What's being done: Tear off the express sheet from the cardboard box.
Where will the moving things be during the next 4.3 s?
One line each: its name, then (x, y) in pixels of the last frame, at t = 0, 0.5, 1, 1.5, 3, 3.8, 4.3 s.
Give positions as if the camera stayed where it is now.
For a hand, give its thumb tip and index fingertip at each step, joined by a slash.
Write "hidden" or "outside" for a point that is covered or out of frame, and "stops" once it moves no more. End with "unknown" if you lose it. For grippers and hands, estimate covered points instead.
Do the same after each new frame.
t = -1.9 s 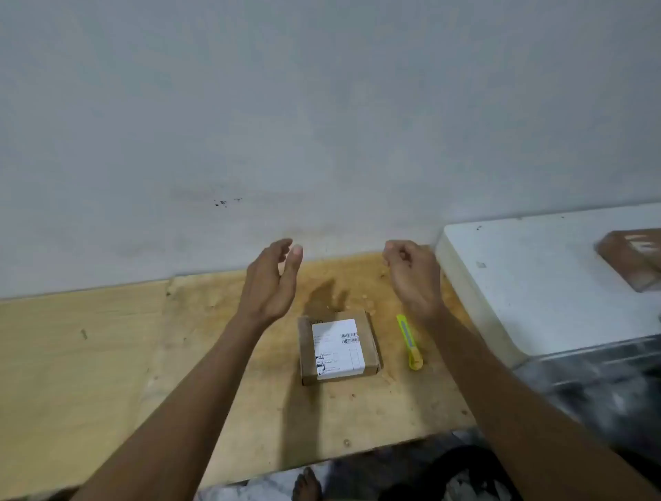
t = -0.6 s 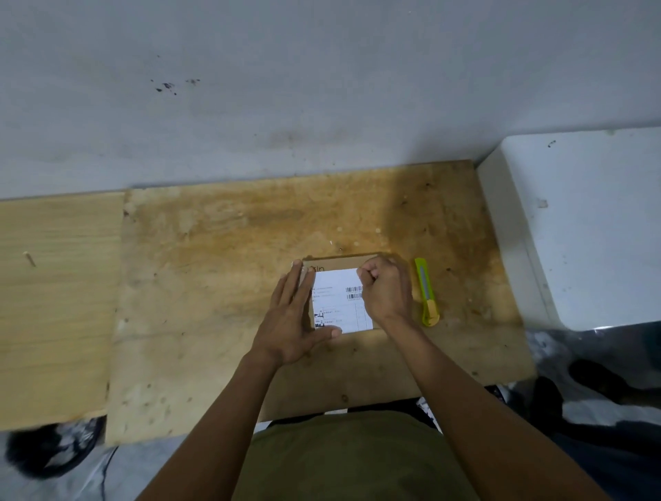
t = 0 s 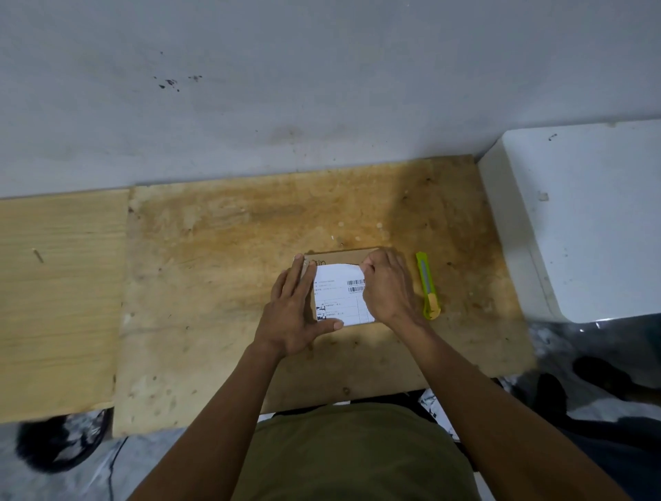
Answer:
white express label sheet: (342, 294) (342, 297) (342, 301) (341, 296) (340, 306) (341, 323) (346, 326)
left hand: (342, 322)/(311, 261) (342, 324)/(311, 261) (344, 326)/(309, 262) (344, 326)/(308, 261) (322, 336)/(309, 266) (324, 336)/(309, 268) (317, 337)/(309, 266)
right hand: (372, 271)/(366, 269) (365, 272)/(364, 276) (361, 282)/(360, 288) (362, 273)/(354, 265) (353, 293)/(353, 284) (360, 330)/(361, 331) (369, 336)/(369, 340)

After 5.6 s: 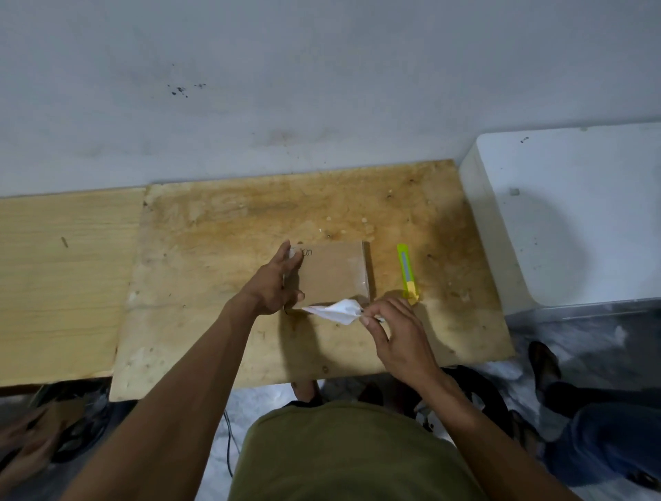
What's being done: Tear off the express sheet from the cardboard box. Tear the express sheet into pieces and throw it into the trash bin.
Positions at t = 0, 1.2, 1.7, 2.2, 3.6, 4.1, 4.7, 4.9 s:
white express label sheet: (337, 311) (365, 320) (446, 353) (617, 452) outside (578, 496) outside (529, 498)
left hand: (299, 296)/(297, 252) (362, 320)/(385, 281) (458, 334)/(469, 315) (616, 429)/(632, 434) outside (583, 462)/(586, 466) (542, 486)/(540, 492) (521, 471)/(527, 478)
right hand: (366, 317)/(366, 320) (403, 298)/(400, 291) (485, 340)/(486, 327) outside outside outside outside outside

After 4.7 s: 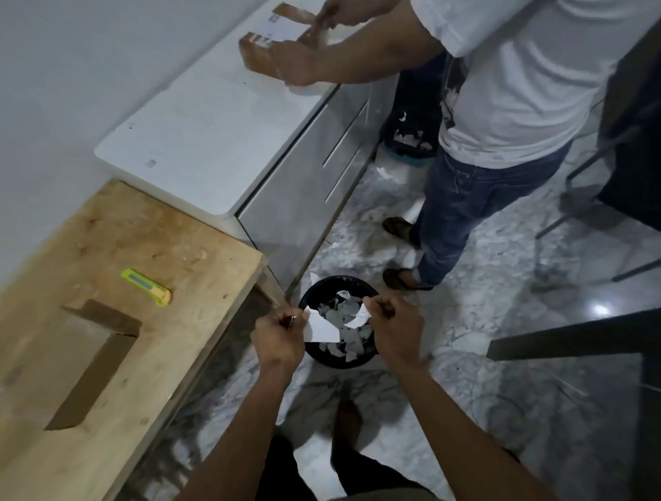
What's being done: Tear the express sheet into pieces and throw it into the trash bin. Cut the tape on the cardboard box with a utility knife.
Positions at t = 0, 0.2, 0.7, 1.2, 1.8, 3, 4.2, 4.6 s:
flat brown cardboard box: (64, 367) (64, 367) (64, 367) (64, 367) (64, 367) (64, 367) (102, 347) (97, 350)
white express label sheet: (319, 327) (332, 320) hidden hidden hidden hidden hidden hidden
yellow-green utility knife: (147, 286) (147, 286) (147, 286) (147, 286) (147, 286) (147, 286) (120, 283) (111, 302)
left hand: (304, 310)/(305, 314) (317, 312)/(320, 312) (329, 307)/(325, 306) (322, 289)/(322, 285) (227, 278)/(227, 271) (27, 397)/outside (69, 365)/(16, 349) (67, 368)/(17, 349)
right hand: (367, 299)/(371, 308) (369, 299)/(371, 307) (355, 299)/(359, 304) (360, 286)/(358, 289) (293, 258)/(293, 247) (63, 329)/(62, 319) (103, 291)/(105, 281) (95, 309)/(95, 301)

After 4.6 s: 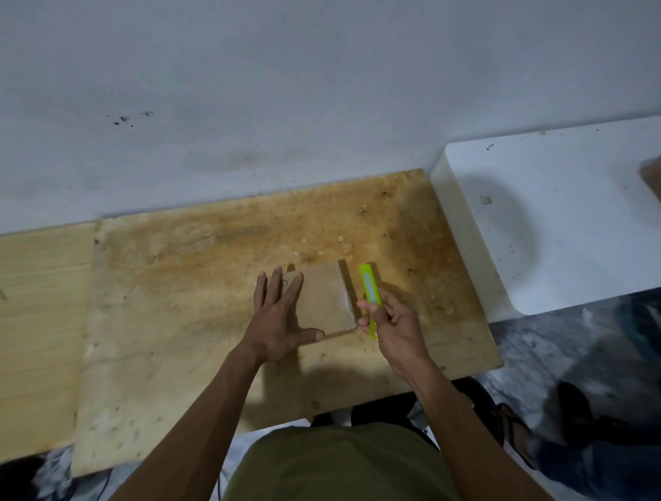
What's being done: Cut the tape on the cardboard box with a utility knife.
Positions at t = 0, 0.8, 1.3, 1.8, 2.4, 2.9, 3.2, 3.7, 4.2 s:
yellow-green utility knife: (371, 294) (360, 285) (353, 283) (352, 284) (352, 288) (354, 289) (355, 297) (359, 312) (360, 319)
right hand: (372, 303)/(370, 290) (362, 290)/(359, 263) (355, 290)/(352, 265) (354, 295)/(353, 271) (355, 300)/(355, 273) (356, 296)/(353, 281) (359, 304)/(353, 289) (365, 329)/(356, 297) (366, 337)/(358, 304)

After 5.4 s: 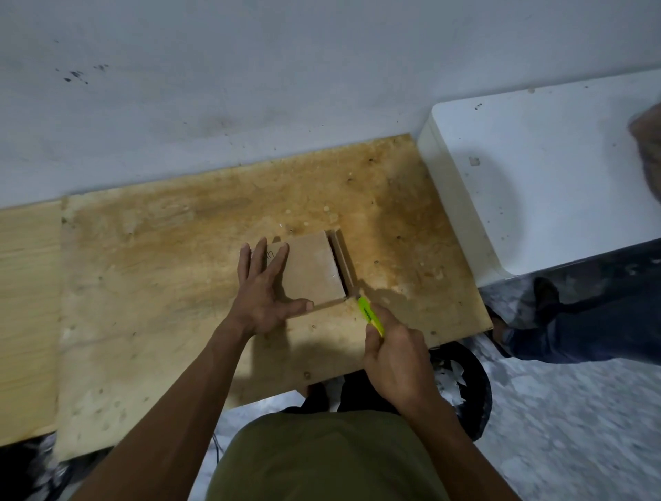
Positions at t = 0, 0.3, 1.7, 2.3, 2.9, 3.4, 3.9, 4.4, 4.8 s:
flat brown cardboard box: (307, 272) (308, 272) (288, 277) stops
yellow-green utility knife: (371, 314) (358, 246) (324, 244) (233, 212) (227, 217) (249, 217) (275, 209) (289, 206) (307, 203)
left hand: (312, 305)/(282, 244) (314, 305)/(281, 244) (287, 283)/(244, 256) (291, 290)/(240, 258) stops
right hand: (369, 324)/(364, 294) (359, 259)/(356, 265) (339, 276)/(332, 282) (278, 226)/(268, 218) (272, 226)/(265, 220) (288, 220)/(287, 217) (304, 213)/(305, 209) (318, 211)/(315, 209) (337, 207)/(332, 206)

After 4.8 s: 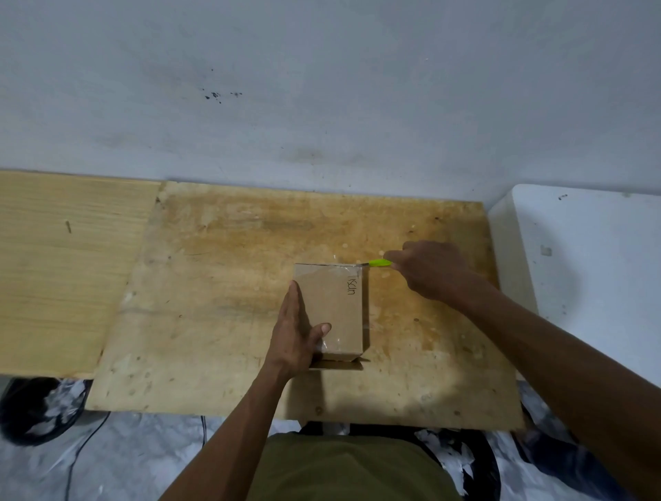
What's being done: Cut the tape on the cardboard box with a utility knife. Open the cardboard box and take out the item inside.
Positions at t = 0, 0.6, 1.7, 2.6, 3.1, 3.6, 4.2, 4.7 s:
flat brown cardboard box: (328, 313) (330, 310) (328, 310) (332, 311) (325, 321) (319, 322) (315, 317) (322, 282)
yellow-green utility knife: (381, 262) (401, 266) (410, 316) (412, 329) stops
left hand: (327, 324)/(291, 277) (330, 325)/(293, 277) (328, 326)/(292, 279) (322, 278)/(313, 257) (275, 312)/(274, 323) (280, 317)/(274, 304) (264, 289)/(287, 288) (315, 257)/(269, 217)
right hand: (396, 259)/(390, 257) (409, 271)/(408, 269) (409, 331)/(420, 321) (355, 342)/(371, 326) (385, 308)/(382, 297) (377, 348)/(383, 317) (370, 307)/(371, 287) (349, 255)/(382, 216)

